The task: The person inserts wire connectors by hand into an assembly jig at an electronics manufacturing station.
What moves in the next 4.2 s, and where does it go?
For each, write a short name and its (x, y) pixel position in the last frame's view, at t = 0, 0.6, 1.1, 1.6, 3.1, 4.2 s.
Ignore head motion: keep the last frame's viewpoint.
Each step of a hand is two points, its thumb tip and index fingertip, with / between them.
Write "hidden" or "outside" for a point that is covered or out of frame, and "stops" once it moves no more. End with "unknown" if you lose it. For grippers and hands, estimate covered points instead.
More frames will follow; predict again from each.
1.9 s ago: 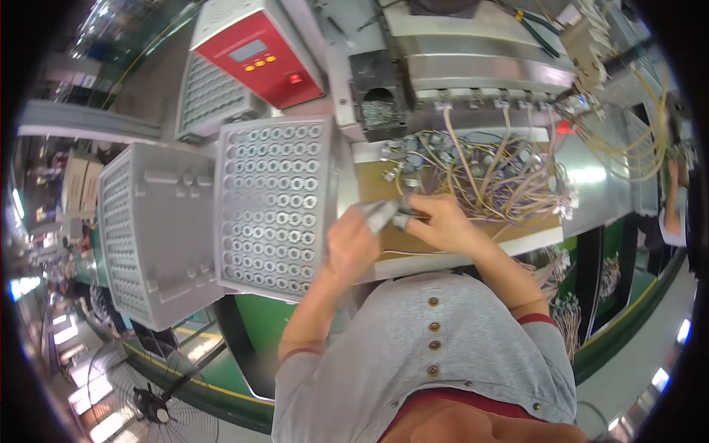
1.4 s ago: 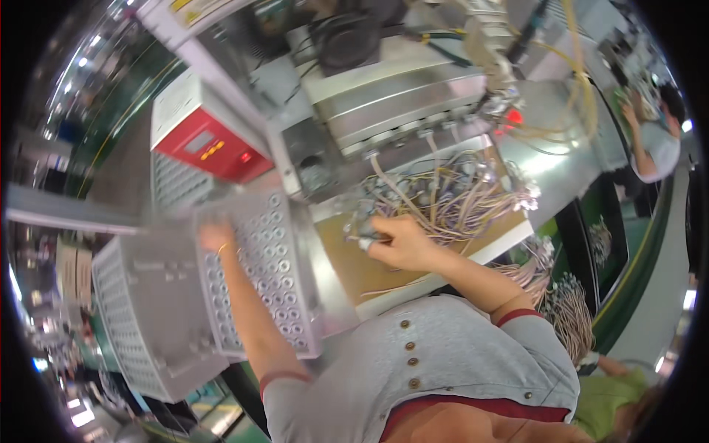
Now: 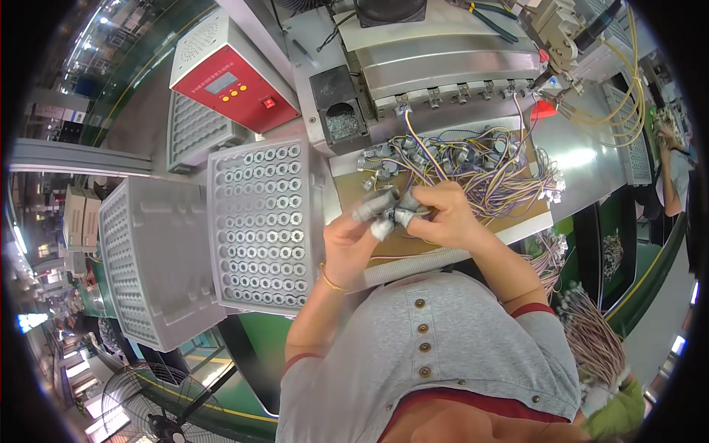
small metal motor with wire leads: (399, 215) (426, 166) (442, 114) (434, 99) stops
small metal motor with wire leads: hidden hidden hidden (393, 197) (386, 204) (411, 199)
left hand: (388, 224)/(388, 199) (387, 207)/(392, 178) (369, 260)/(372, 251) (360, 240)/(354, 226) (385, 216)/(376, 185) (392, 205)/(402, 177)
right hand: (404, 215)/(413, 214) (427, 167)/(422, 161) (447, 113)/(443, 120) (409, 201)/(407, 191) (405, 206)/(406, 202) (415, 194)/(411, 186)

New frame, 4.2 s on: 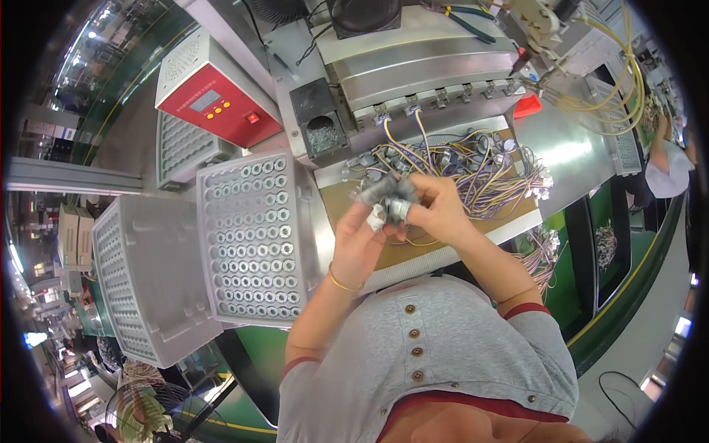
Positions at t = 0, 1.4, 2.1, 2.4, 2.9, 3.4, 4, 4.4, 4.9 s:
small metal motor with wire leads: (395, 208) (475, 183) (428, 223) (457, 118) (446, 114) stops
left hand: (376, 216)/(385, 187) (364, 231)/(363, 222) (361, 226)/(359, 219) (364, 227)/(365, 219) (369, 227)/(369, 220) (379, 224)/(376, 216) stops
right hand: (399, 203)/(395, 195) (473, 179)/(479, 188) (432, 230)/(440, 222) (456, 121)/(464, 120) (448, 115)/(454, 118) (452, 113)/(462, 117) (454, 112)/(456, 112) (456, 115)/(463, 120) (450, 114)/(461, 124)

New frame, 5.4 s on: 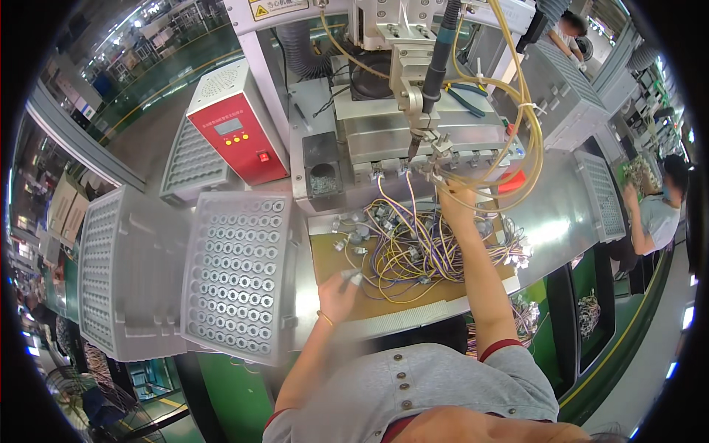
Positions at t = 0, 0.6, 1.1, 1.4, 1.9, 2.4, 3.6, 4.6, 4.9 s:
right hand: (439, 180)/(445, 189) (438, 182)/(445, 191) (438, 183)/(445, 193) (439, 182)/(444, 188) (438, 185)/(442, 190) (439, 186)/(442, 191) (519, 168)/(521, 167) (516, 160)/(517, 147) (515, 159)/(517, 146)

